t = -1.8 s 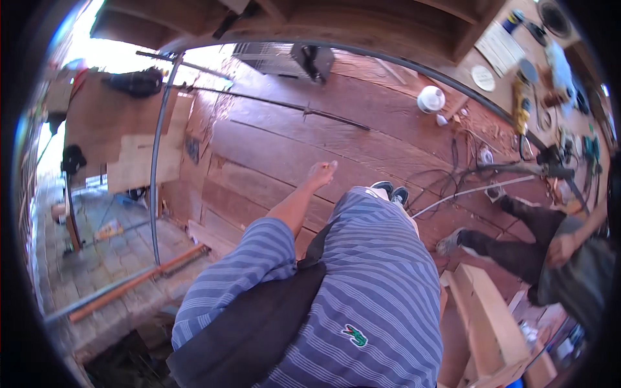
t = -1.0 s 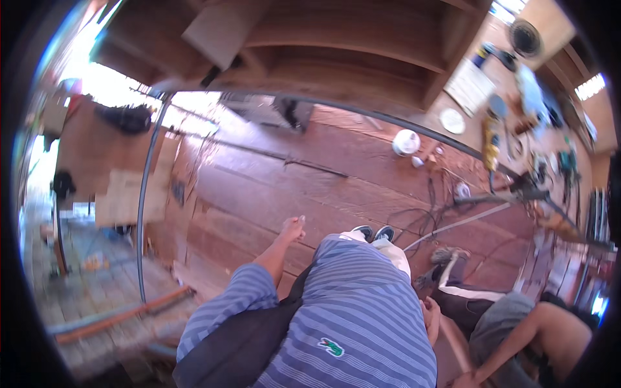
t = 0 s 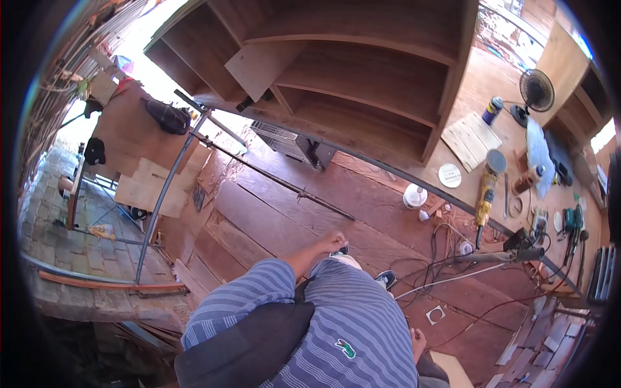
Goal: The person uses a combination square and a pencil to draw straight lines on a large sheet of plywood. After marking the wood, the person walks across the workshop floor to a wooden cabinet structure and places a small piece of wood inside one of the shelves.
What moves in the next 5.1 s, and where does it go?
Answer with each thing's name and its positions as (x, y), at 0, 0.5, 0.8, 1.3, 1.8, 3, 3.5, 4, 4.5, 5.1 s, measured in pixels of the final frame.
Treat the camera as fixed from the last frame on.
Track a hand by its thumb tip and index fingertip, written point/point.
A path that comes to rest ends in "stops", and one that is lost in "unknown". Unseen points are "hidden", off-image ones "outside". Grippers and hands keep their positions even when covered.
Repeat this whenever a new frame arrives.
yellow pencil: hidden hidden hidden hidden (292, 194) (347, 78) (318, 63) (318, 63) (318, 63) (333, 65)
left hand: (346, 242)/(341, 244) (284, 242)/(283, 247) (280, 247)/(280, 251) (274, 241)/(274, 246) (298, 190)/(299, 195) (352, 97)/(343, 86) (267, 88)/(254, 82) (272, 86)/(271, 87) (267, 87)/(265, 86) (341, 60)/(342, 53)
right hand: (410, 330)/(416, 329) (381, 318)/(393, 316) (380, 306)/(395, 305) (380, 287)/(392, 284) (387, 293)/(397, 289) (403, 291)/(411, 290) (386, 273)/(395, 270) (370, 264)/(382, 262) (377, 224)/(393, 221) (371, 252)/(384, 252)

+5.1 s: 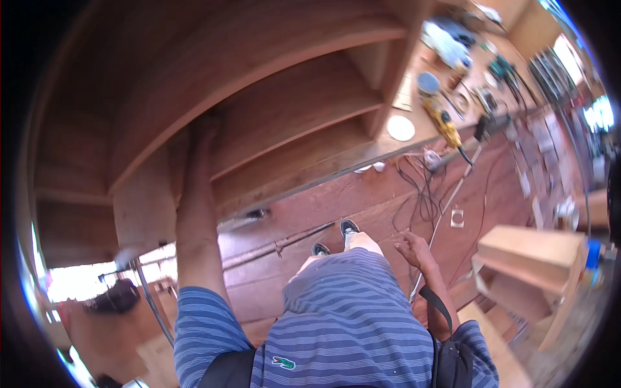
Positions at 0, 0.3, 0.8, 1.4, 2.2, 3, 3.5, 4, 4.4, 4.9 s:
yellow pencil: (224, 124) (227, 118) (231, 110) (215, 226) (204, 299) (140, 221) (144, 230) (148, 230) (135, 256) (141, 247)
long thin plywood panel: (146, 209) (146, 209) (146, 209) (146, 209) (146, 209) (152, 196) (152, 197) (153, 199) (152, 195) (148, 195)
small pale wooden board with lines: (404, 91) (404, 91) (404, 91) (404, 91) (417, 101) (422, 93) (428, 97) (425, 99) (423, 108) (412, 98)
left hand: (218, 107)/(212, 100) (217, 98)/(213, 94) (213, 131)/(209, 128) (221, 221)/(220, 225) (217, 291)/(218, 298) (159, 213)/(157, 216) (161, 212)/(162, 217) (163, 213)/(162, 215) (150, 236)/(151, 231) (152, 235)/(159, 241)
right hand: (399, 247)/(406, 235) (417, 282)/(425, 276) (407, 240)/(413, 230) (391, 191)/(390, 187) (406, 98)/(418, 86) (423, 97)/(420, 98) (433, 103)/(430, 104) (431, 104)/(427, 106) (429, 113)/(425, 114) (428, 120)/(427, 119)

